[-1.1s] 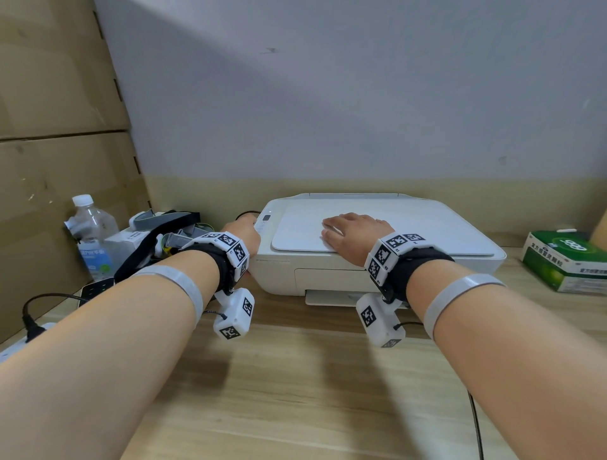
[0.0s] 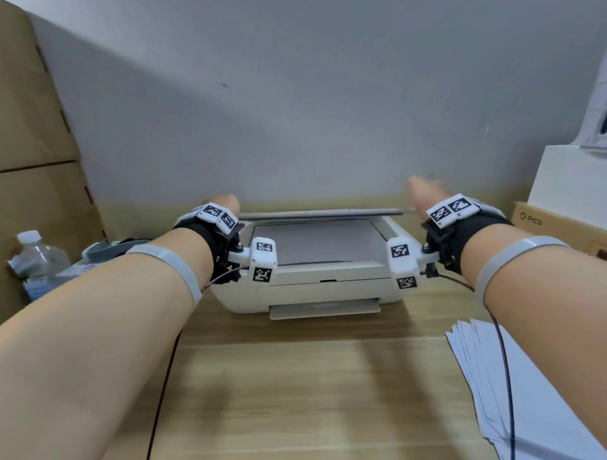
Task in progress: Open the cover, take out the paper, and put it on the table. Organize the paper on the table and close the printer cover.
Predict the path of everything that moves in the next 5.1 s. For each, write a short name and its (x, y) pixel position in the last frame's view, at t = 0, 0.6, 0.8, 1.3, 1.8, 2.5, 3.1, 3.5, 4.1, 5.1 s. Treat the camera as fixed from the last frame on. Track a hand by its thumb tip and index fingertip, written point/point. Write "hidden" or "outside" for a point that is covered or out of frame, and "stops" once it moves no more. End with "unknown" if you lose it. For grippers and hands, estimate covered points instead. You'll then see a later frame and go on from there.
white printer cover: (321, 213) (316, 166) (312, 164) stops
single white paper sheet: (318, 243) (318, 243) (318, 243) (318, 243) (320, 241) (399, 233) outside outside hidden hidden
stack of white paper: (526, 398) (526, 398) (526, 398) (526, 398) (526, 398) (526, 398) (526, 398) (526, 398) (529, 386) (396, 319)
left hand: (252, 222)/(241, 229) (243, 143)/(248, 171) (250, 149)/(243, 172) (262, 173)/(267, 194) (291, 228)/(272, 240) (346, 227)/(339, 221) (497, 307)/(475, 284) (509, 361)/(476, 345) (477, 346)/(480, 361) (323, 343)/(314, 314)
right hand: (408, 191)/(413, 199) (386, 143)/(389, 158) (375, 158)/(381, 170) (379, 186)/(385, 203) (375, 215)/(382, 224) (499, 233)/(463, 222) outside outside outside (540, 357)/(530, 320)

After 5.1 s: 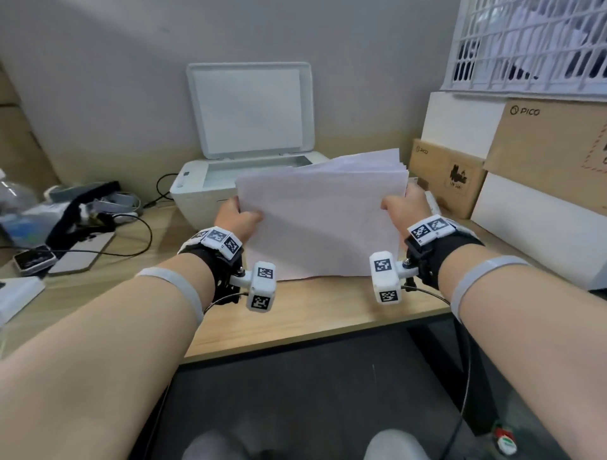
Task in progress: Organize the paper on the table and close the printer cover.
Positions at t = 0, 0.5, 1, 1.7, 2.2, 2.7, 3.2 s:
white printer cover: (252, 109) (252, 109) (252, 109) (252, 109) (256, 108) (259, 111) (259, 165)
stack of white paper: (322, 220) (294, 226) (290, 279) (290, 295) stops
left hand: (265, 217)/(259, 206) (233, 217)/(230, 221) (224, 265)/(213, 269) (220, 116)/(218, 118) (217, 73)/(187, 82) (196, 53)/(196, 87) (203, 156)/(195, 164)
right hand: (384, 204)/(384, 189) (350, 214)/(355, 208) (341, 247)/(351, 244) (309, 99)/(314, 108) (297, 62)/(316, 70) (304, 55)/(311, 83) (313, 138)/(323, 147)

